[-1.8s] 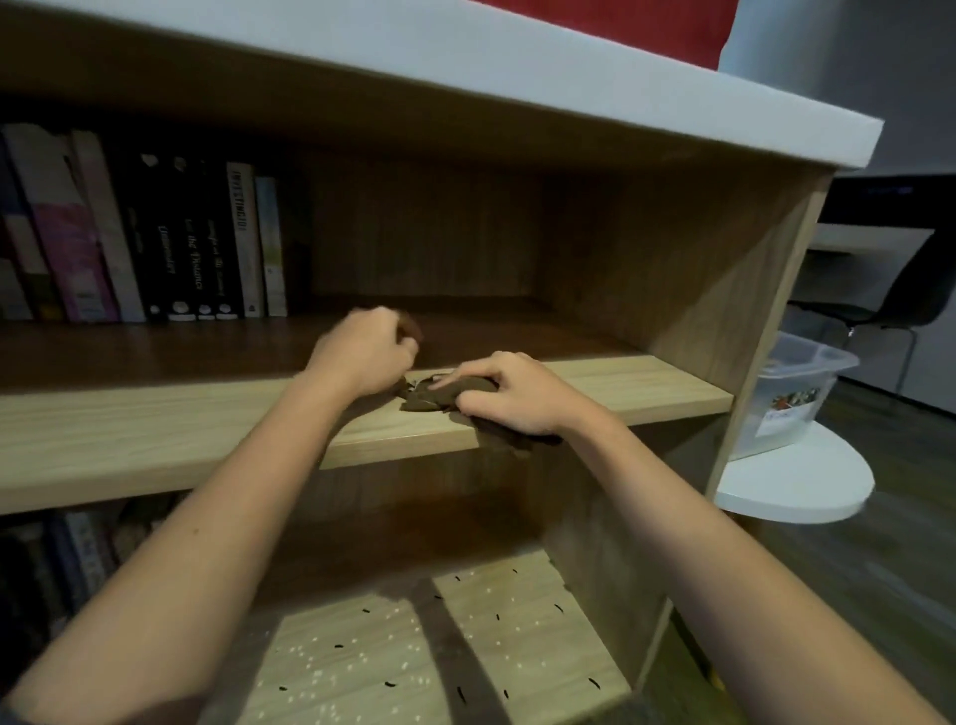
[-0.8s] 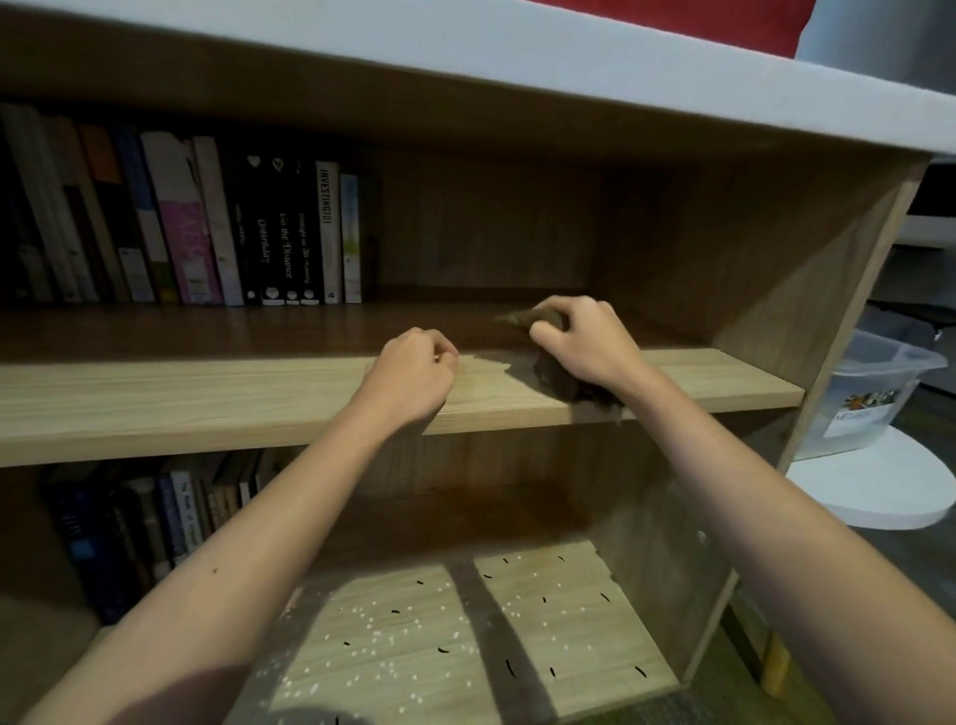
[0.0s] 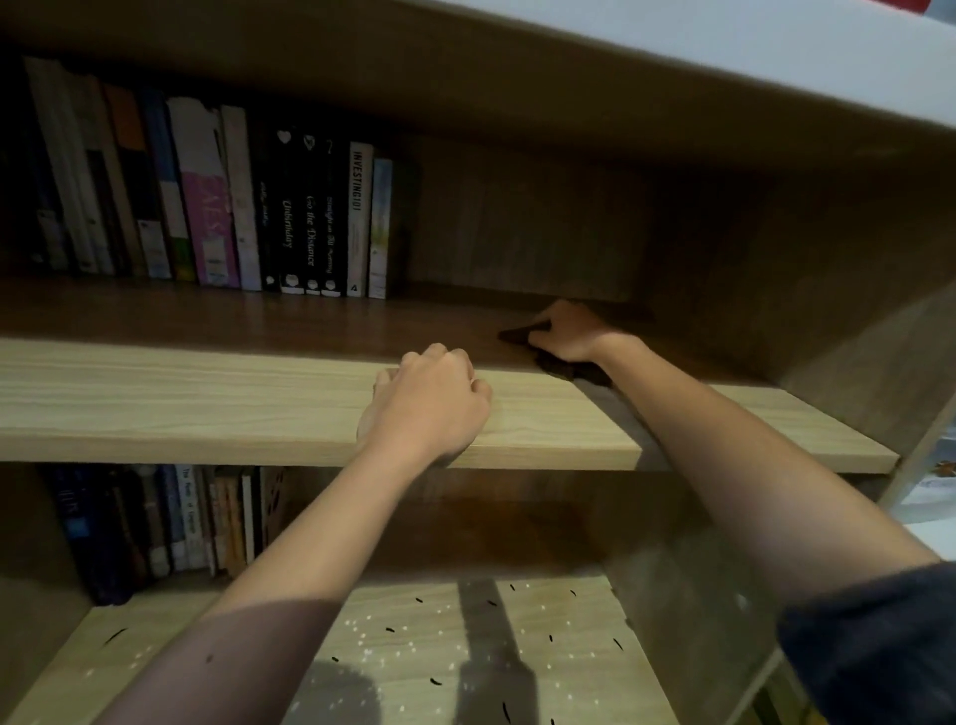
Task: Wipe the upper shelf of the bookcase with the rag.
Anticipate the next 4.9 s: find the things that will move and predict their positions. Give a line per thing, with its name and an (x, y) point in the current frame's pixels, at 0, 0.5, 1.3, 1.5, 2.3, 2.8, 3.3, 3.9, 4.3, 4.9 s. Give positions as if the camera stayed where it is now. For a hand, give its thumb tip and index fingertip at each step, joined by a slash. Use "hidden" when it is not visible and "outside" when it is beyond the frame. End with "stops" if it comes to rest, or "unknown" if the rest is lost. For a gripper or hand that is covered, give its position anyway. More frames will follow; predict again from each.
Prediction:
olive-brown rag: (553, 353) (536, 396) (506, 437) (453, 446) (129, 456) outside outside outside outside (18, 382)
left hand: (476, 370)/(471, 368) (466, 341)/(487, 333) (256, 395)/(296, 372) (113, 387)/(148, 372) (62, 323)/(79, 301) outside outside (50, 367)/(73, 334) outside (60, 363)/(98, 368)
right hand: (527, 331)/(528, 348) (514, 382)/(488, 379) (471, 375)/(454, 364) (387, 362)/(403, 375) (137, 281)/(128, 286) (95, 359)/(124, 335) (83, 357)/(103, 361) (213, 360)/(216, 356) (258, 377)/(266, 361) (275, 376)/(275, 372)

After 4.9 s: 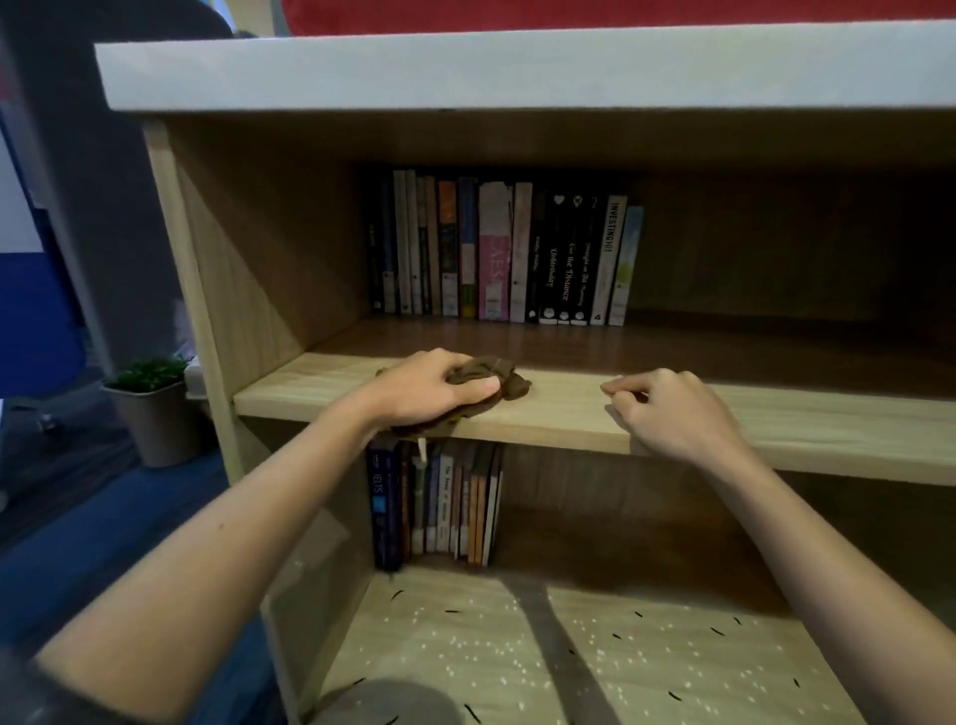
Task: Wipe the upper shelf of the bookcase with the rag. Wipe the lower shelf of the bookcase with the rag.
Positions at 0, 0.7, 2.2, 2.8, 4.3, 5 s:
olive-brown rag: (471, 389) (536, 423) (773, 697) outside outside (801, 658)
left hand: (506, 376)/(502, 381) (605, 436)/(568, 404) outside/(774, 692) outside outside/(741, 717) (725, 676)/(725, 647)
right hand: (615, 390)/(600, 387) (635, 409)/(612, 403) (788, 663)/(727, 698) outside outside (813, 669)/(806, 646)

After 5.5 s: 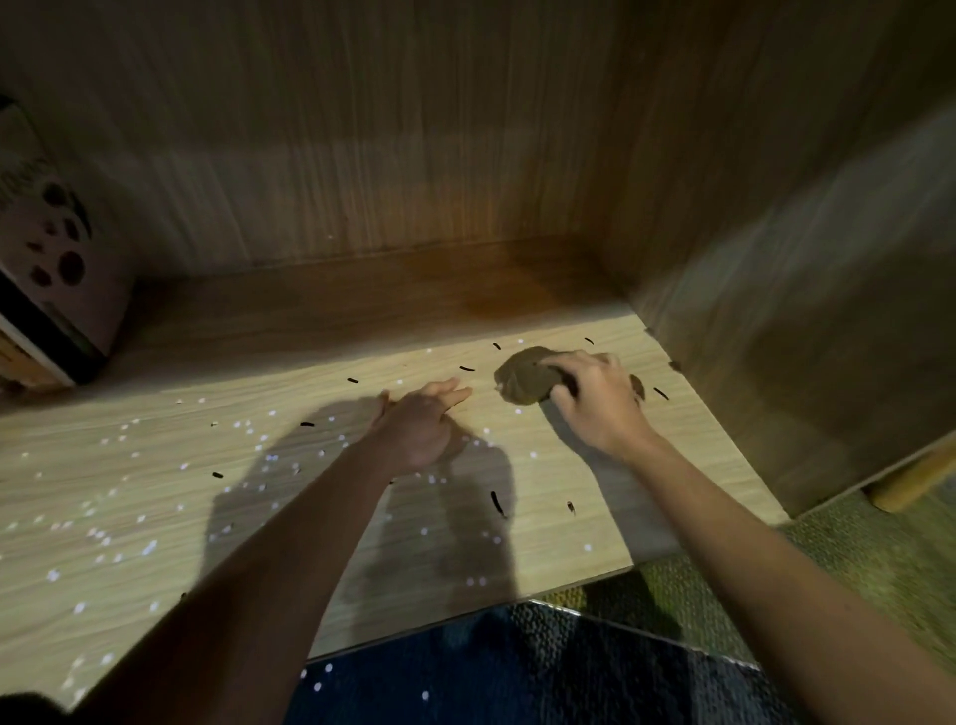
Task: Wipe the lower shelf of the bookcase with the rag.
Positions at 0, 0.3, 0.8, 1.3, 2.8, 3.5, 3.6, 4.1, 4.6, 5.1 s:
olive-brown rag: (535, 377) (472, 514) (475, 558) (487, 515) (408, 363) (414, 467) (401, 517) (419, 645) (460, 662) (423, 576)
left hand: (440, 417)/(471, 382) (440, 421)/(473, 381) (439, 423)/(473, 382) (445, 423)/(471, 392) (353, 395)/(371, 368) (319, 530)/(337, 477) (317, 544)/(334, 495) (332, 637)/(353, 572) (338, 665)/(358, 591) (306, 678)/(327, 602)
right hand: (555, 381)/(540, 356) (504, 522)/(463, 492) (506, 571)/(469, 537) (514, 533)/(484, 500) (424, 371)/(402, 352) (441, 477)/(411, 453) (435, 535)/(398, 509) (457, 646)/(414, 613) (495, 674)/(459, 623) (452, 613)/(436, 551)

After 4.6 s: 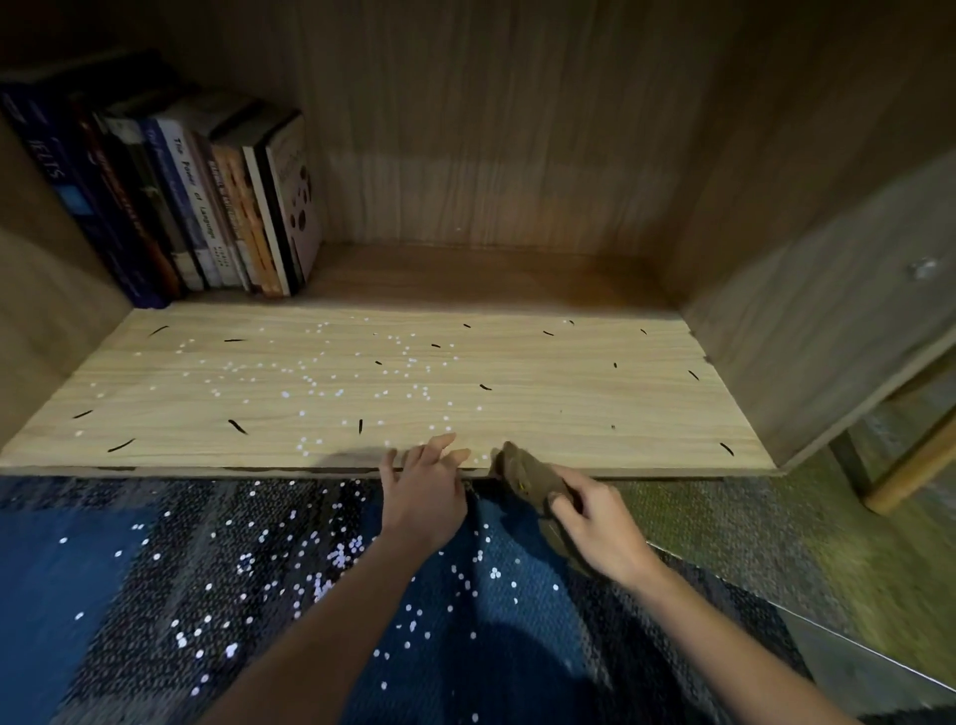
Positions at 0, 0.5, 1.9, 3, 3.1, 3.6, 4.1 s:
olive-brown rag: (532, 484) (513, 435) (571, 306) (451, 432) (407, 468) (347, 455) (329, 457)
left hand: (456, 470)/(469, 438) (438, 471)/(450, 439) (529, 359)/(521, 337) (384, 492)/(394, 435) (372, 497)/(369, 436) (296, 485)/(287, 430) (284, 489)/(280, 436)
right hand: (554, 492)/(534, 463) (529, 459)/(523, 423) (595, 301)/(589, 283) (469, 455)/(437, 412) (447, 471)/(405, 435) (385, 456)/(354, 422) (355, 460)/(325, 440)

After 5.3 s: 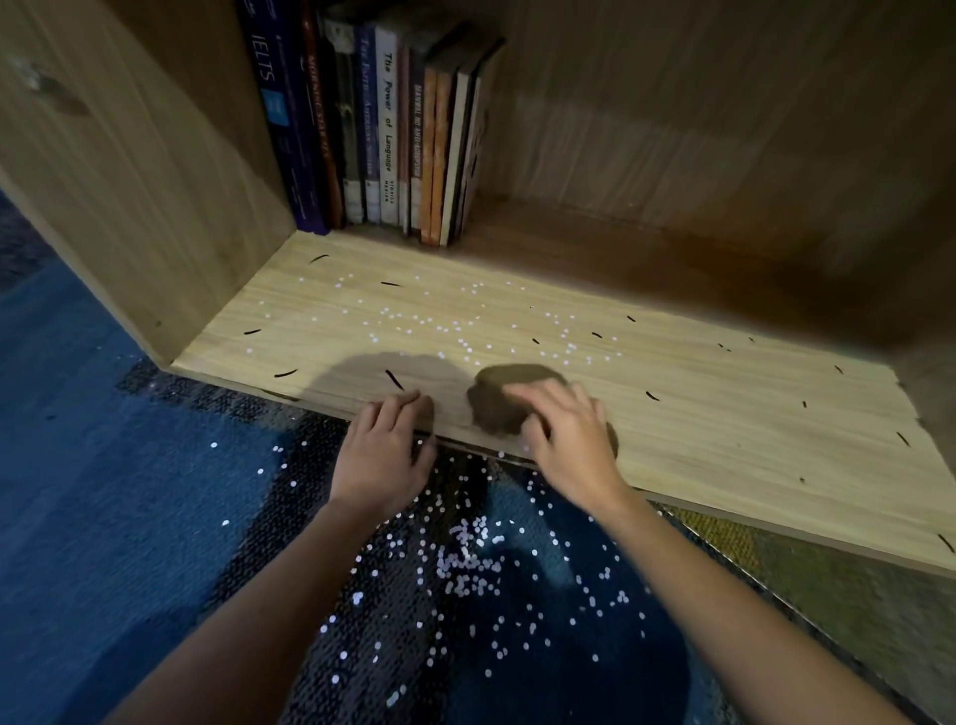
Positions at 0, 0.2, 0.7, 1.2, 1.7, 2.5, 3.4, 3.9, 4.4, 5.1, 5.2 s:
olive-brown rag: (512, 398) (498, 437) (565, 406) (565, 350) (592, 322) (603, 378) (637, 395) (602, 409) (597, 443) (581, 408) (593, 407)
left hand: (436, 435)/(424, 396) (459, 431)/(459, 404) (551, 381)/(548, 353) (556, 368)/(561, 327) (586, 338)/(586, 304) (584, 383)/(624, 371) (610, 403)/(649, 381) (570, 417)/(601, 390) (582, 458)/(604, 438) (529, 419)/(542, 385) (509, 416)/(509, 376)
right hand: (529, 414)/(505, 381) (519, 450)/(488, 416) (583, 401)/(578, 373) (656, 377)/(642, 361) (663, 367)/(650, 346) (659, 366)/(649, 348) (684, 449)/(679, 420) (678, 449)/(677, 421) (679, 451)/(679, 419) (592, 392)/(608, 364) (554, 391)/(598, 359)

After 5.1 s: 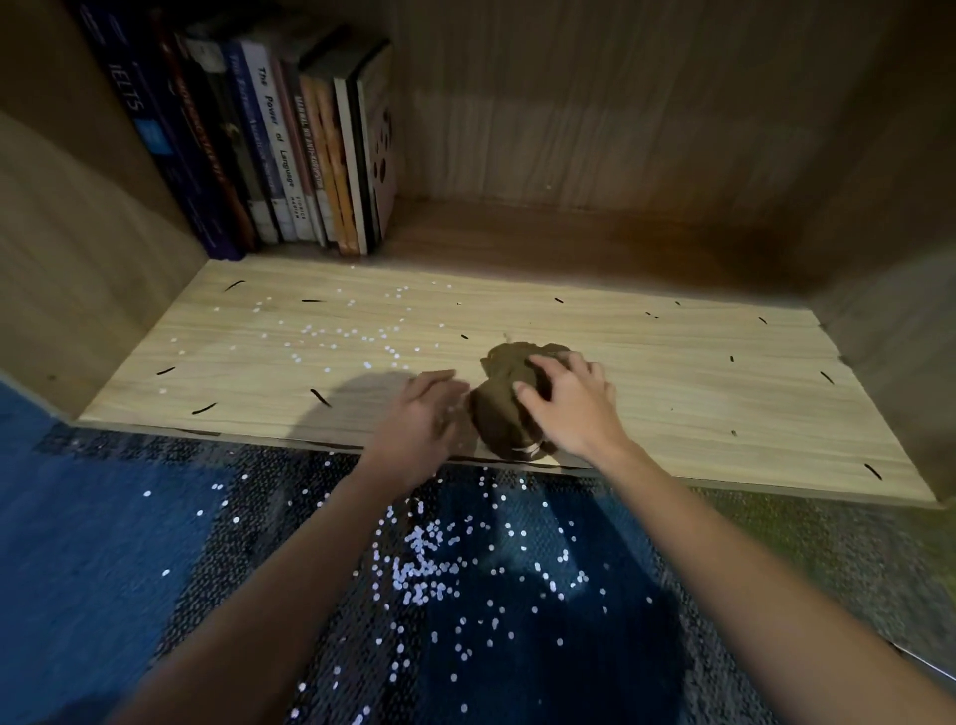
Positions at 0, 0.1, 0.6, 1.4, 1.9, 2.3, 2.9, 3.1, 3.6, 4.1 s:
olive-brown rag: (511, 396) (524, 393) (440, 409) (445, 453) (434, 387) (402, 313) (363, 408) (393, 369) (379, 413) (341, 449)
left hand: (457, 416)/(468, 380) (435, 415)/(434, 376) (379, 440)/(387, 408) (392, 448)/(404, 422) (355, 407)/(358, 374) (340, 380)/(344, 341) (314, 371)/(327, 336) (322, 407)/(326, 364) (317, 433)/(303, 389) (292, 438)/(300, 393)
right hand: (516, 379)/(533, 348) (480, 384)/(524, 345) (459, 416)/(427, 392) (468, 464)/(435, 432) (458, 401)/(430, 369) (421, 323)/(402, 284) (392, 414)/(357, 405) (423, 376)/(388, 358) (410, 422)/(375, 401) (374, 459)/(332, 450)

